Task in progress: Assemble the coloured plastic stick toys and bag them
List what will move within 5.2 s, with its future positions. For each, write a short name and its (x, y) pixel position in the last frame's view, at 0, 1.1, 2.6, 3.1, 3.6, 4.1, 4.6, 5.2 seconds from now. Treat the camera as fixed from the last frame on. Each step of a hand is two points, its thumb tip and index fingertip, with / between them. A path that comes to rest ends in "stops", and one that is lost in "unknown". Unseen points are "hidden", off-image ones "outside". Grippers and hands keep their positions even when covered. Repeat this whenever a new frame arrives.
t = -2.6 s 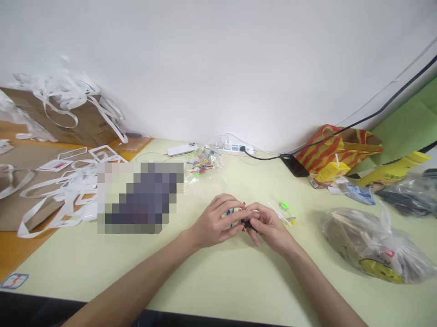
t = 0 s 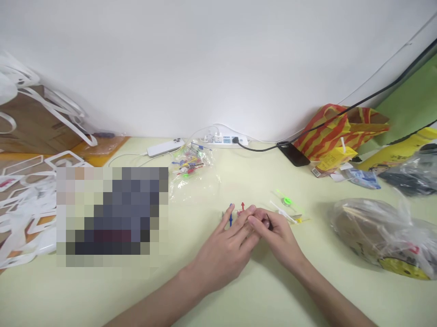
black plastic arrow: hidden (248, 225) (254, 240) (257, 241) (261, 249) (255, 248) (263, 215) (265, 215)
black suction cup base: hidden (244, 226) (249, 239) (251, 243) (255, 250) (247, 239) (244, 223) (253, 214)
left hand: (247, 242)/(265, 229) (243, 230)/(248, 225) (246, 241)/(253, 235) (247, 245)/(255, 241) (252, 250)/(259, 250) (249, 245)/(250, 236) (247, 230)/(247, 222) (256, 220)/(255, 215)
right hand: (250, 217)/(261, 233) (247, 228)/(236, 211) (254, 238)/(240, 230) (258, 244)/(246, 240) (263, 253)/(252, 249) (259, 250)/(238, 225) (258, 212)/(259, 215) (263, 217)/(260, 213)

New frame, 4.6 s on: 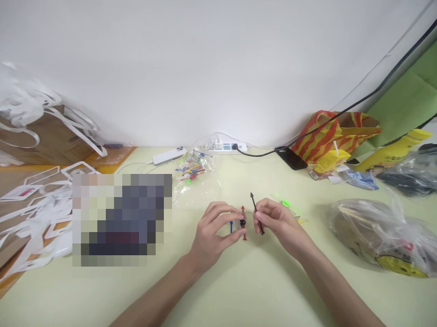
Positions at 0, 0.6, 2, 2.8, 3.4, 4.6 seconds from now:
black plastic arrow: (257, 213) (265, 216) (257, 225) stops
black suction cup base: (242, 223) (252, 216) hidden (249, 220) stops
white plastic arrow: (282, 214) (282, 214) (275, 211) (263, 226) (257, 216) (264, 218)
white suction cup base: hidden hidden hidden (257, 219) (257, 223) (263, 229)
left hand: (245, 229)/(244, 221) (256, 222)/(254, 216) (254, 227)/(258, 221) (255, 221)/(257, 217) (253, 224)/(261, 221) (258, 228)/(268, 228)
right hand: (255, 212)/(257, 216) (262, 218)/(259, 215) (272, 211)/(274, 216) (270, 232)/(260, 233) (259, 230)/(264, 238) (268, 237)/(273, 243)

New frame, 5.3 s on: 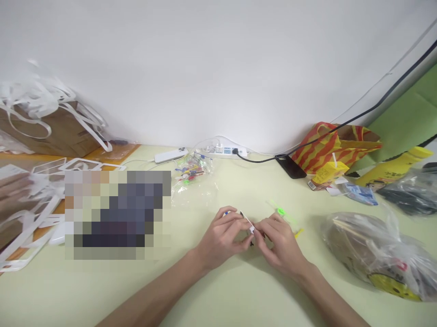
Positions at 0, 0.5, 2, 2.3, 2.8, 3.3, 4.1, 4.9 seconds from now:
white plastic arrow: (252, 225) (251, 227) (252, 231) (267, 219) (267, 212) (267, 208) (260, 221) (263, 227)
white suction cup base: (252, 230) (250, 230) (248, 232) (239, 228) (225, 222) (213, 223) (256, 225) (257, 223)
left hand: (250, 232)/(253, 230) (246, 230)/(252, 230) (243, 231)/(249, 234) (242, 226)/(238, 238) (228, 220)/(230, 219) (213, 227)/(210, 225) (256, 225)/(253, 229) (229, 231)/(233, 218)
right hand: (256, 232)/(258, 242) (257, 232)/(258, 243) (256, 234)/(258, 246) (270, 223)/(274, 236) (269, 216)/(265, 221) (268, 215)/(267, 218) (262, 227)/(269, 238) (258, 225)/(271, 228)

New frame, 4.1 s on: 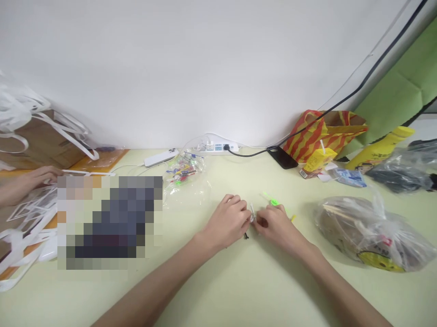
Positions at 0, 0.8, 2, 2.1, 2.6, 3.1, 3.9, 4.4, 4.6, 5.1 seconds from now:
black plastic arrow: (245, 233) (245, 233) (240, 224) (239, 224) (244, 228) (237, 225) (232, 220) stops
white plastic arrow: (253, 215) (257, 220) hidden hidden (255, 221) (255, 221) (255, 221) (248, 219) (244, 219) (243, 218)
white suction cup base: (250, 219) (239, 217) stops
green plastic arrow: (272, 202) (272, 202) (272, 202) (272, 202) (272, 202) (272, 202) (269, 203) (267, 201) (262, 200) (244, 227)
green suction cup base: (273, 203) (273, 203) (273, 203) (273, 203) (273, 203) (271, 203) (267, 203) (266, 201) (261, 201) (243, 228)
blue plastic arrow: (220, 226) (220, 226) (218, 227) (218, 227) (215, 219) (211, 210) stops
left hand: (250, 220)/(247, 223) (223, 228)/(227, 215) (231, 234)/(236, 219) (231, 235)/(235, 221) (244, 237)/(251, 223) (241, 242)/(242, 240) (249, 238)/(254, 227) (255, 245)/(256, 236) (252, 243)/(258, 235) (244, 232)/(246, 226)
right hand: (257, 220)/(264, 231) (252, 219)/(265, 221) (245, 231)/(232, 217) (244, 231)/(233, 217) (277, 201)/(274, 202) (274, 205)/(272, 208) (269, 206)/(268, 203) (266, 204)/(266, 202) (263, 205)/(262, 199) (242, 230)/(242, 226)

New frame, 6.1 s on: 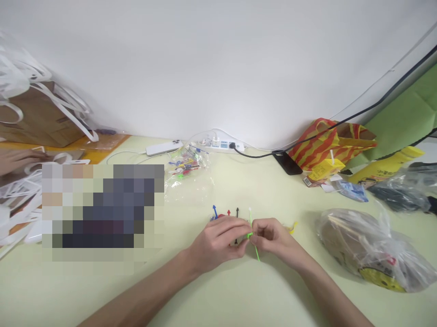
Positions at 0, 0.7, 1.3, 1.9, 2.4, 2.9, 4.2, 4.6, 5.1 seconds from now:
green plastic arrow: (255, 244) (255, 254) (263, 209) (265, 227) (262, 225) stops
green suction cup base: (249, 235) (247, 228) (245, 222) (259, 220) stops
yellow plastic arrow: (293, 228) (293, 228) hidden hidden (292, 235) (264, 236) (246, 230) (247, 228) (247, 236)
yellow suction cup base: (291, 232) (291, 232) hidden hidden hidden (266, 233) (247, 234) (246, 234) (243, 234)
left hand: (245, 234)/(253, 234) (250, 249)/(257, 239) (240, 227)/(247, 221) (262, 227)/(262, 219) (238, 227)/(246, 227) (253, 249)/(257, 231) (243, 237)/(252, 233) (246, 237)/(249, 234) (239, 238)/(245, 235)
right hand: (248, 240)/(259, 246) (254, 249)/(252, 254) (263, 218)/(272, 232) (268, 226)/(282, 238) (283, 228)/(287, 230) (268, 243)/(267, 232) (254, 246)/(247, 230) (244, 246)/(248, 251) (245, 245)/(253, 255)

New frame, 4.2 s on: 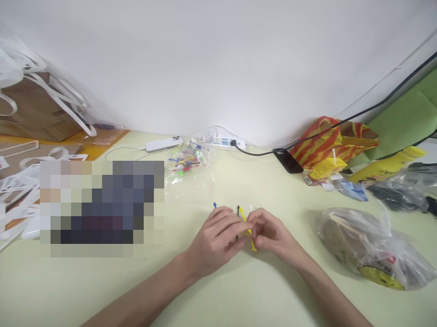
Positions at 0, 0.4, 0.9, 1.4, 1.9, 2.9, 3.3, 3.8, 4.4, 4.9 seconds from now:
yellow plastic arrow: (248, 228) (249, 226) (249, 234) (249, 234) (271, 216) (275, 225) stops
yellow suction cup base: (249, 232) (247, 232) (245, 232) (245, 235) (244, 227) (268, 216) stops
blue plastic arrow: (214, 205) (214, 205) (214, 205) (214, 205) (214, 205) (214, 205) (218, 224) (217, 221) (220, 207) (220, 218)
left hand: (244, 235)/(254, 231) (247, 235)/(251, 232) (240, 236)/(246, 233) (240, 237)/(246, 237) (242, 233)/(249, 225) (221, 203)/(228, 197) (212, 224)/(219, 215) (208, 225)/(214, 221) (203, 217)/(210, 211) (211, 222)/(215, 216)
right hand: (256, 244)/(248, 228) (246, 244)/(249, 249) (247, 243)/(255, 253) (247, 246)/(259, 256) (268, 225)/(278, 238) (271, 207)/(278, 219) (217, 224)/(216, 220) (221, 220)/(219, 220) (222, 209)/(221, 217) (218, 220)/(222, 222)

